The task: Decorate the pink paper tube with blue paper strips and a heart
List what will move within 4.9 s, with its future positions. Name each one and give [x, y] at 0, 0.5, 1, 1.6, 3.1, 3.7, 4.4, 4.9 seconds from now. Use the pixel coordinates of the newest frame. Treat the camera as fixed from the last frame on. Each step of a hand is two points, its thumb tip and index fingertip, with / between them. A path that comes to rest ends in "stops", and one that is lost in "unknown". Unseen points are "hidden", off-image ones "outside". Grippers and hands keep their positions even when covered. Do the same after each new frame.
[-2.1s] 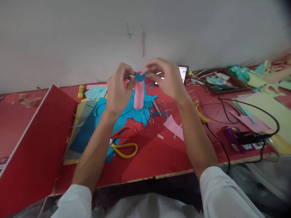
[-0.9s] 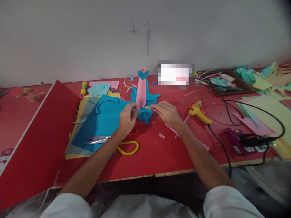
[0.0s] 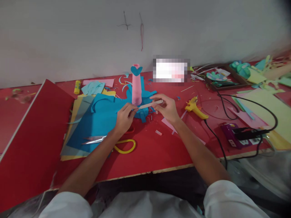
pale pink pen-like tool: [151, 105] [153, 104] [157, 101] [157, 104] [157, 104] [153, 105] [161, 107] hidden
left hand: [137, 108]/[138, 111] [138, 110]/[139, 115] [138, 110]/[139, 112] [139, 111]/[140, 112] [139, 111]/[140, 112] [137, 110]/[137, 112] [140, 113]/[141, 115] [135, 110]/[135, 110]
right hand: [149, 104]/[148, 101] [151, 100]/[149, 104] [157, 96]/[154, 101] [154, 100]/[154, 106] [151, 102]/[153, 105] [147, 106]/[150, 107] [144, 112]/[138, 113] [145, 111]/[142, 112]

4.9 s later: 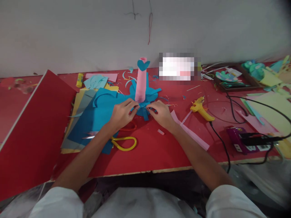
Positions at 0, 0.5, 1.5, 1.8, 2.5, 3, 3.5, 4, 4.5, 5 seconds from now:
thin small white stick: [143, 107] [145, 109] [144, 111] [144, 111] [144, 112] [146, 111] [146, 110] [148, 109] [147, 113] [146, 114]
left hand: [138, 107]/[139, 107] [137, 113]/[141, 110] [135, 114]/[142, 113] [135, 114]/[142, 113] [135, 114]/[142, 112] [135, 114]/[142, 112] [135, 114]/[142, 113] [136, 116]/[144, 116] stops
right hand: [148, 108]/[145, 109] [147, 108]/[145, 109] [145, 109]/[145, 113] [145, 111]/[145, 115] [145, 111]/[144, 115] [148, 109]/[147, 113] [146, 110]/[146, 114] [149, 108]/[149, 111] [148, 112]/[148, 116] [146, 113]/[146, 117]

